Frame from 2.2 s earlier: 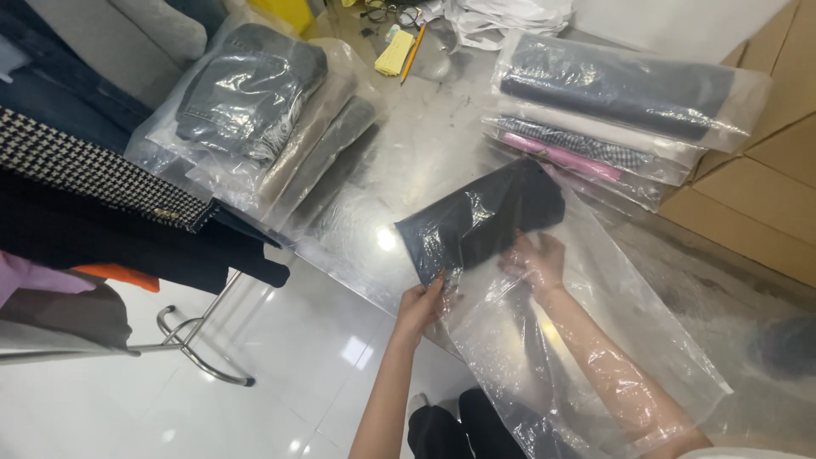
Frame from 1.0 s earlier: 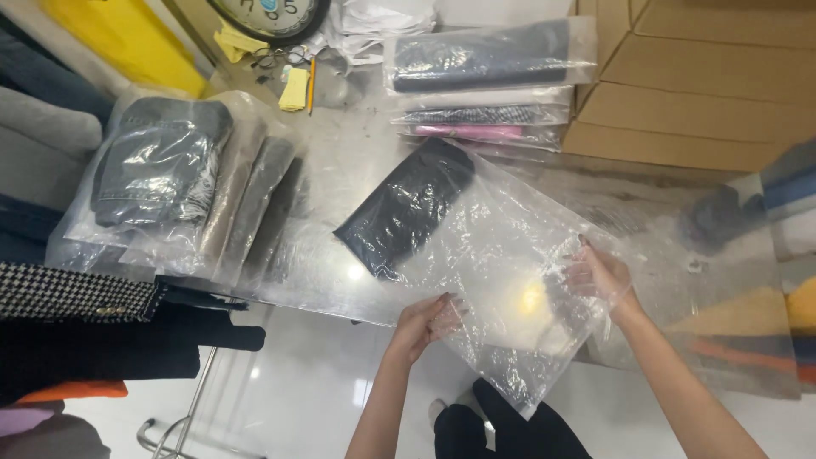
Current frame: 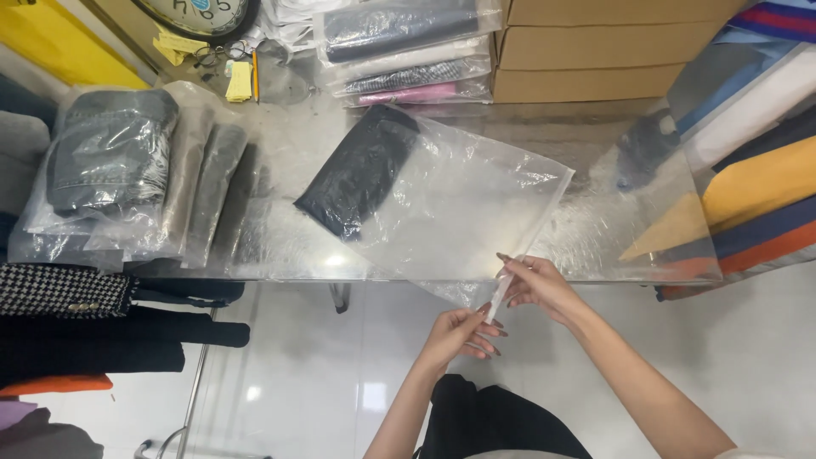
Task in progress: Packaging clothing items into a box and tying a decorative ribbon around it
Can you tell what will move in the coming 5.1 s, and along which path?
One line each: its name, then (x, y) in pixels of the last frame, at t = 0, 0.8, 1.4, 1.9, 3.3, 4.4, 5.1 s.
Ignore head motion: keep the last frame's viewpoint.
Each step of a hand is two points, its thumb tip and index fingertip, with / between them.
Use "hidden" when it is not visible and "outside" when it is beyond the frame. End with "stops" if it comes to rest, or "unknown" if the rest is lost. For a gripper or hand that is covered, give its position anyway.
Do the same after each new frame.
black garment in clear plastic bag: (408, 194) (407, 191) (406, 193) (418, 196) (417, 200) (402, 203) (350, 136)
left hand: (488, 313)/(494, 324) (470, 300)/(478, 315) (431, 313)/(423, 339) (475, 313)/(481, 331) (380, 254)/(381, 258) (335, 247)/(339, 248) (235, 154)/(247, 162)
right hand: (503, 260)/(505, 273) (480, 280)/(495, 294) (546, 201)/(537, 195) (540, 200)/(532, 212) (533, 162)/(526, 169) (468, 146)/(466, 149) (446, 53)/(444, 50)

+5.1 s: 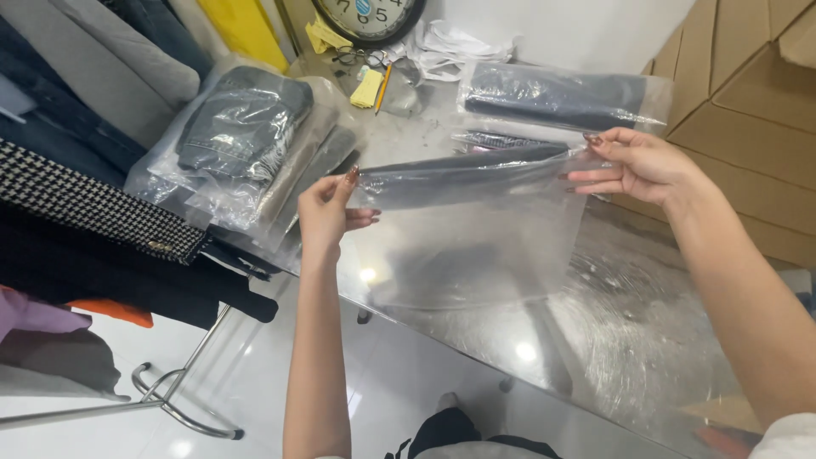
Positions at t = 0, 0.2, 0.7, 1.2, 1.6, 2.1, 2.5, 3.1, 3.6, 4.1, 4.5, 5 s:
black garment in clear plastic bag: (465, 191) (444, 155) (436, 203) (472, 262) (477, 263) (477, 268) (482, 278) (483, 276) (484, 270) (485, 267) (486, 279) (493, 290)
left hand: (355, 172)/(360, 180) (321, 150)/(328, 166) (354, 258)/(357, 283) (418, 339)/(420, 345) (414, 264)/(417, 255) (441, 263)/(436, 267) (451, 277)/(446, 281) (453, 277)/(441, 278) (430, 257)/(437, 264) (434, 258)/(438, 257) (467, 262)/(474, 258) (475, 275)/(475, 267)
right hand: (594, 146)/(592, 143) (576, 112)/(582, 110) (538, 172)/(551, 179) (571, 244)/(571, 258) (512, 213)/(510, 213) (482, 236)/(483, 240) (492, 256)/(497, 257) (492, 257)/(516, 249) (423, 301)/(433, 286) (429, 313)/(438, 297) (486, 257)/(496, 256) (495, 269)/(509, 273)

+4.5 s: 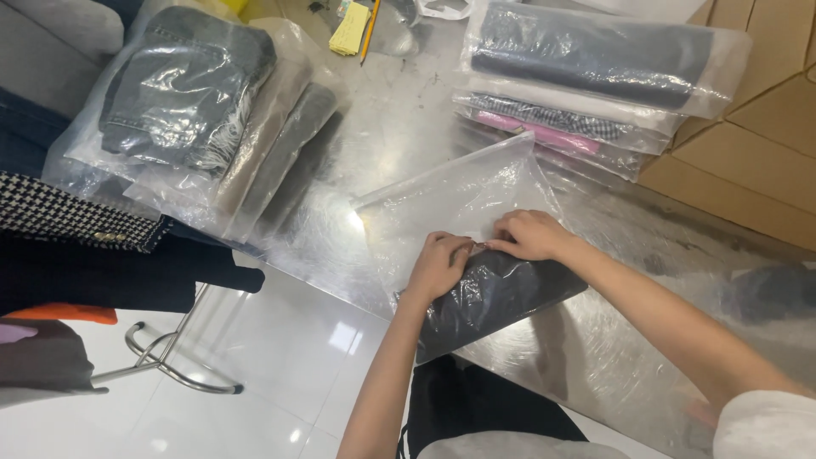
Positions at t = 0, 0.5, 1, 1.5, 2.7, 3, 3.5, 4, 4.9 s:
black garment in clear plastic bag: (487, 270) (495, 283) (480, 287) (481, 285) (484, 279) (477, 273) (479, 276) (489, 280) (489, 286)
left hand: (467, 251)/(475, 245) (474, 266)/(475, 255) (466, 235)/(453, 189) (468, 234)/(451, 195) (430, 216)/(421, 190) (432, 220)/(421, 194) (461, 263)/(465, 259) (463, 256)/(466, 255) (436, 241)/(441, 216)
right hand: (489, 246)/(500, 243) (498, 261)/(513, 263) (463, 219)/(468, 179) (457, 220)/(471, 179) (431, 217)/(426, 185) (501, 181)/(514, 157) (515, 284)/(485, 259) (526, 345)/(491, 289) (450, 298)/(458, 282)

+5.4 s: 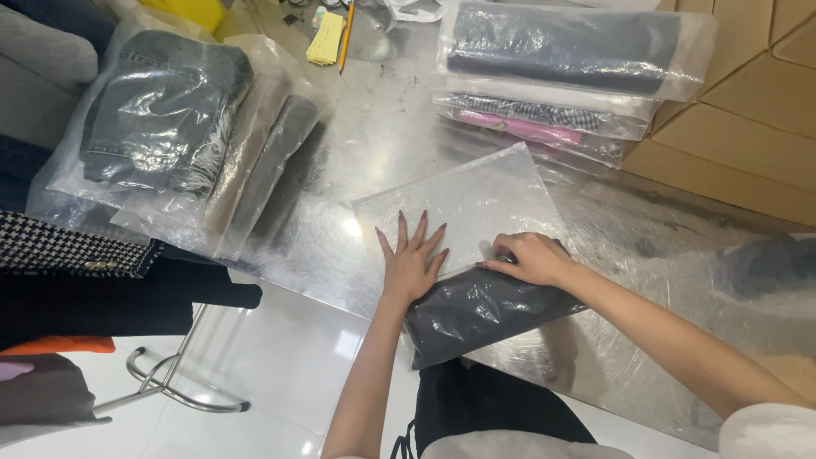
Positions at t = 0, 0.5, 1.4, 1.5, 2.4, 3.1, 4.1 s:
black garment in clear plastic bag: (478, 283) (486, 279) (457, 228) (454, 223) (455, 213) (484, 133) (577, 24)
left hand: (448, 251)/(446, 225) (452, 288)/(451, 288) (346, 231)/(385, 238) (368, 238)/(372, 231) (386, 238)/(371, 243) (373, 148)/(364, 144) outside
right hand: (488, 266)/(496, 255) (573, 325)/(522, 284) (504, 199)/(505, 194) (498, 186)/(496, 179) (527, 172)/(550, 178) (590, 103)/(604, 119) outside

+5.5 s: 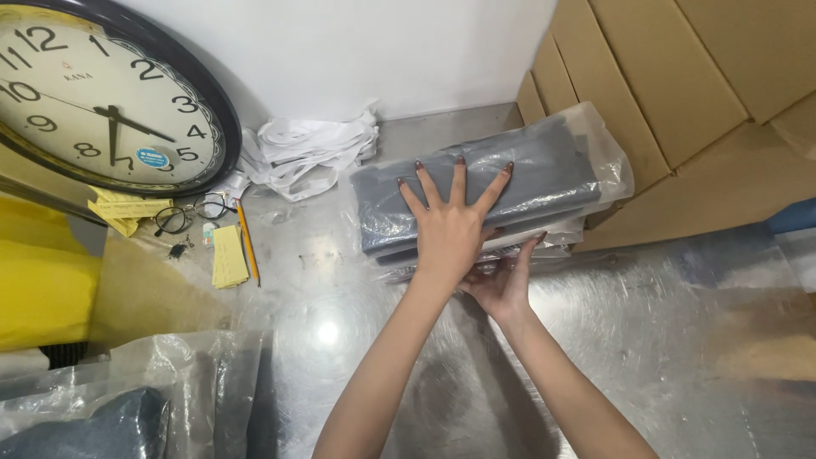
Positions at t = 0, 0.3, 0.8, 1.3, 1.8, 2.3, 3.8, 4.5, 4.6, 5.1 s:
black garment in clear plastic bag: (485, 185) (476, 153) (455, 85) (450, 72) stops
stack of bagged clothes with pink, checked and white items: (497, 245) (487, 211) (461, 152) (460, 143) (450, 151) stops
left hand: (489, 233)/(507, 170) (482, 198)/(498, 140) (466, 126)/(475, 71) (457, 114)/(458, 44) (490, 197)/(493, 176) (659, 211)/(681, 187) unknown
right hand: (542, 233)/(505, 245) (528, 201)/(493, 221) (500, 151)/(472, 183) (491, 143)/(475, 172) (513, 231)/(517, 232) (672, 229)/(659, 253) unknown

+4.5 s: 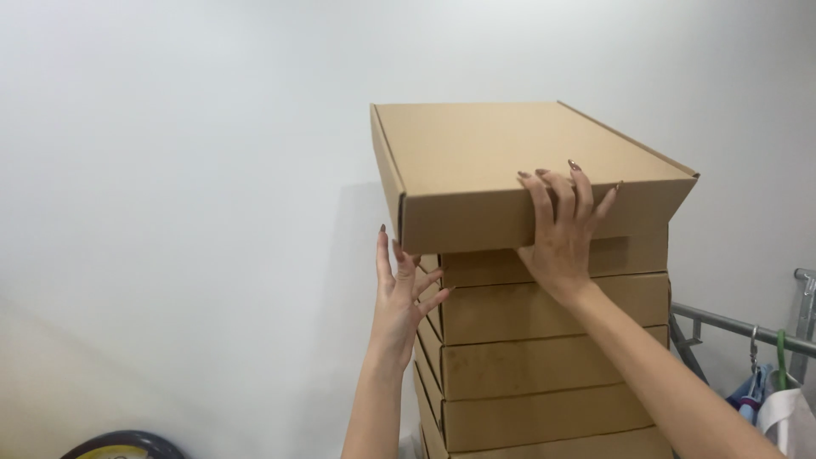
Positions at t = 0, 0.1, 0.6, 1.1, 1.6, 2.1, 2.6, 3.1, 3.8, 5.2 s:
brown cardboard mailer box: (523, 179) (507, 183) (333, 316) outside outside outside outside outside outside outside
left hand: (405, 248)/(382, 235) (378, 252)/(365, 234) outside/(150, 444) outside outside outside outside outside outside outside
right hand: (524, 224)/(527, 176) (508, 230)/(505, 201) (398, 417)/(413, 347) outside outside outside outside outside outside outside

